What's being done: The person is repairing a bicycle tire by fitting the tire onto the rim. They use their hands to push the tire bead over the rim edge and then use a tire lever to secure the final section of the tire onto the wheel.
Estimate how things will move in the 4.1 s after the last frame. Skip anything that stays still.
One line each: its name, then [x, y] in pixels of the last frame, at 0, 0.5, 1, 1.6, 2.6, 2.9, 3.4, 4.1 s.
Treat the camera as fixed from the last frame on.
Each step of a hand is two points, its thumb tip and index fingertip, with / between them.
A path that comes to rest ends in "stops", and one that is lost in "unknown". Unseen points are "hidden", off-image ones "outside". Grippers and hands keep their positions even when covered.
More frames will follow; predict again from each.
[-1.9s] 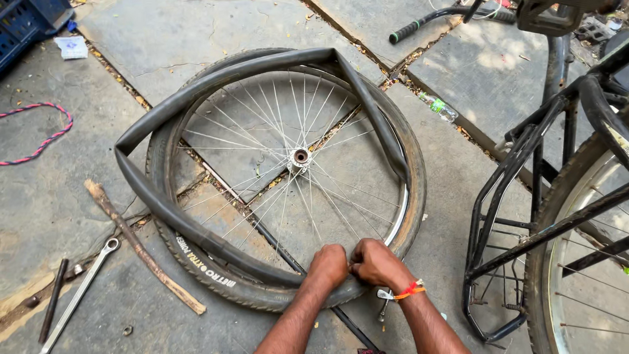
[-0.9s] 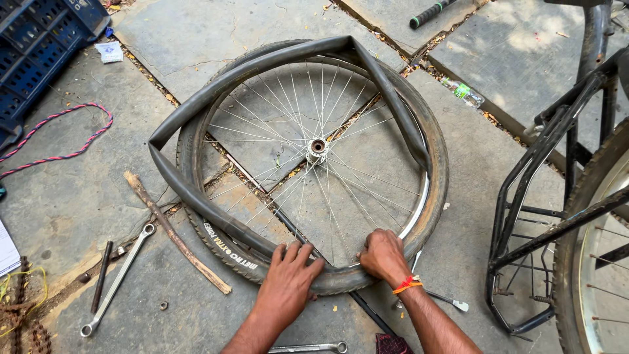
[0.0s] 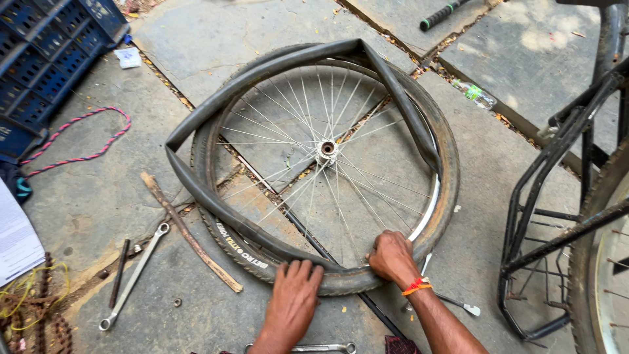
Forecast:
black rubber inner tube: [360, 46] [362, 47] [364, 48] [359, 47] [338, 45] stops
left hand: [312, 293]/[317, 267] [312, 286]/[318, 268] [316, 281]/[321, 277] [352, 295]/[355, 275] [286, 291]/[293, 267] [290, 285]/[293, 268] [287, 281]/[301, 255] [288, 285]/[301, 275]
right hand: [368, 254]/[377, 252] [368, 254]/[378, 252] [369, 256]/[378, 253] [368, 256]/[380, 254] [382, 247]/[392, 243] [380, 247]/[390, 242] [381, 248]/[391, 242] [386, 248]/[392, 244]

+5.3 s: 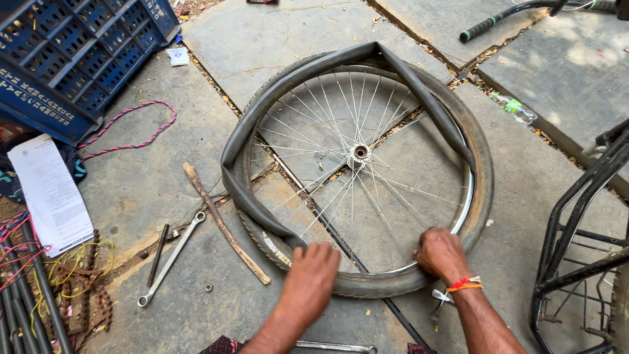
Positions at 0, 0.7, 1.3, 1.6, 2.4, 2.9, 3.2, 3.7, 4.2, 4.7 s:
black rubber inner tube: [375, 48] [361, 53] [365, 50] [363, 51] [365, 47] [361, 49] [331, 51] [328, 58] [325, 53] [320, 56]
left hand: [320, 276]/[330, 261] [307, 273]/[318, 258] [307, 271]/[322, 263] [314, 274]/[323, 269] [318, 276]/[324, 272] [313, 285]/[313, 275] [330, 307]/[341, 281] [314, 287]/[327, 261] [319, 278]/[326, 269] [310, 282]/[314, 276]
right hand: [417, 252]/[425, 248] [431, 243]/[439, 239] [435, 243]/[439, 240] [435, 243]/[438, 238] [433, 245]/[439, 241] [435, 244]/[442, 235] [452, 224]/[456, 218] [396, 260]/[403, 253] [355, 311]/[359, 280] [371, 309]/[367, 276]

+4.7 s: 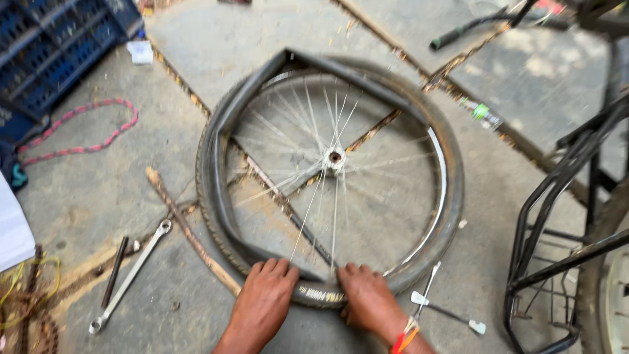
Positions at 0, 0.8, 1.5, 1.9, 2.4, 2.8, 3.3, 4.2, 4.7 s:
black rubber inner tube: [288, 55] [269, 63] [270, 61] [274, 61] [272, 61] [271, 62] [272, 62] stops
left hand: [286, 288]/[290, 281] [288, 293]/[298, 246] [277, 263]/[291, 258] [290, 287]/[298, 261] [293, 287]/[296, 263] [280, 269]/[294, 261] [291, 279]/[298, 264] [290, 268]/[298, 263] [289, 283]/[305, 269]
right hand: [348, 310]/[343, 277] [336, 318]/[340, 278] [331, 296]/[336, 280] [320, 314]/[327, 282] [316, 320]/[318, 284] [323, 308]/[321, 280] stops

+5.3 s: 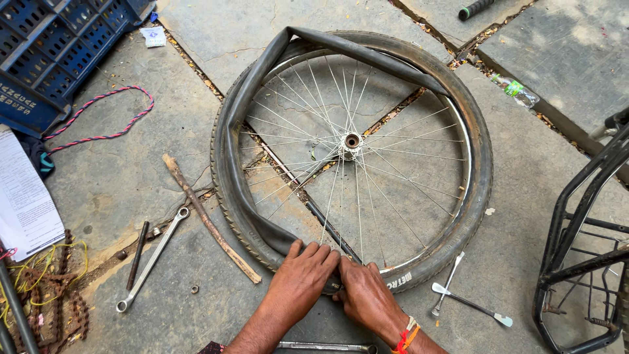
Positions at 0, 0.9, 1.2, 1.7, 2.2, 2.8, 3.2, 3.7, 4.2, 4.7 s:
black rubber inner tube: [289, 31] [282, 33] [261, 47] [246, 55] [247, 54] [241, 54] [241, 54] [229, 64] [216, 84] [218, 87]
left hand: [323, 273]/[332, 254] [317, 296]/[327, 269] [333, 277]/[338, 256] [319, 282]/[321, 271] [317, 276]/[323, 265] [330, 284]/[326, 272] [329, 283]/[327, 276] [337, 291]/[340, 266] [329, 285]/[333, 261] [335, 284]/[336, 269]
right hand: [338, 294]/[341, 275] [339, 297]/[341, 279] [386, 296]/[382, 275] [388, 299]/[393, 273] [379, 295]/[383, 266] [365, 302]/[364, 280] [363, 304]/[360, 284] [363, 304]/[364, 284] [394, 300]/[393, 278] [372, 304]/[372, 271]

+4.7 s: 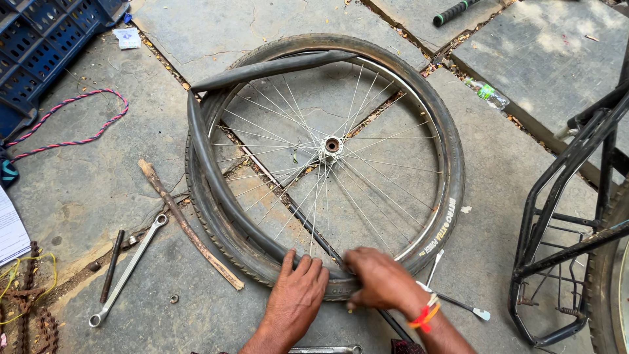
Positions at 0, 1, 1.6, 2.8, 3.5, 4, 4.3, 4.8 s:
black rubber inner tube: [193, 90] [192, 99] [181, 140] [180, 141] [192, 107] [224, 62] [284, 34] [380, 32]
left hand: [316, 287]/[317, 272] [297, 304]/[287, 264] [321, 293]/[322, 275] [320, 294]/[325, 279] [308, 290]/[320, 272] [219, 246]/[237, 220] [254, 229]/[254, 201] [328, 315]/[322, 264]
right hand: [351, 304]/[351, 272] [339, 300]/[334, 284] [349, 302]/[346, 270] [341, 309]/[344, 289] [344, 296]/[338, 271] [340, 249]/[344, 231] [413, 211]/[420, 199] [439, 207]/[445, 197]

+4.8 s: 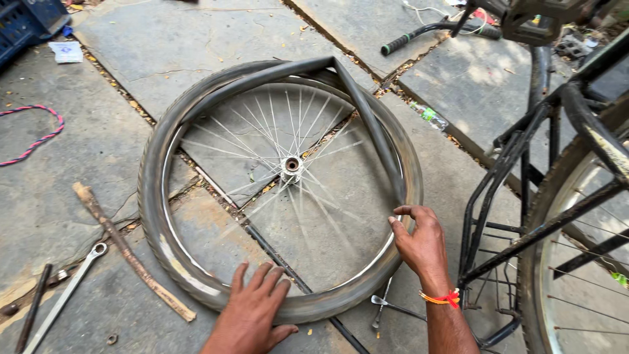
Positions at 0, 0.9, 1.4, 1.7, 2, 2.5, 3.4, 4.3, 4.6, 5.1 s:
black rubber inner tube: [333, 62] [423, 182] [421, 224] [421, 223] [417, 225] [420, 223] [418, 218] [417, 219] [415, 226] [402, 250]
left hand: [293, 334]/[286, 282] [278, 334]/[274, 301] [242, 326]/[244, 287] [249, 336]/[255, 295] [246, 313]/[258, 296] [251, 308]/[260, 294] [273, 316]/[277, 297] [275, 314]/[275, 307] [272, 314]/[275, 305] [226, 310]/[238, 294]
right hand: [393, 220]/[398, 210] [307, 333]/[289, 292] [300, 299]/[287, 286] [302, 295]/[287, 277] [296, 295]/[291, 279] [293, 296]/[289, 282] [301, 325]/[284, 283] [297, 331]/[286, 295] [294, 333]/[286, 300] [300, 334]/[288, 292]

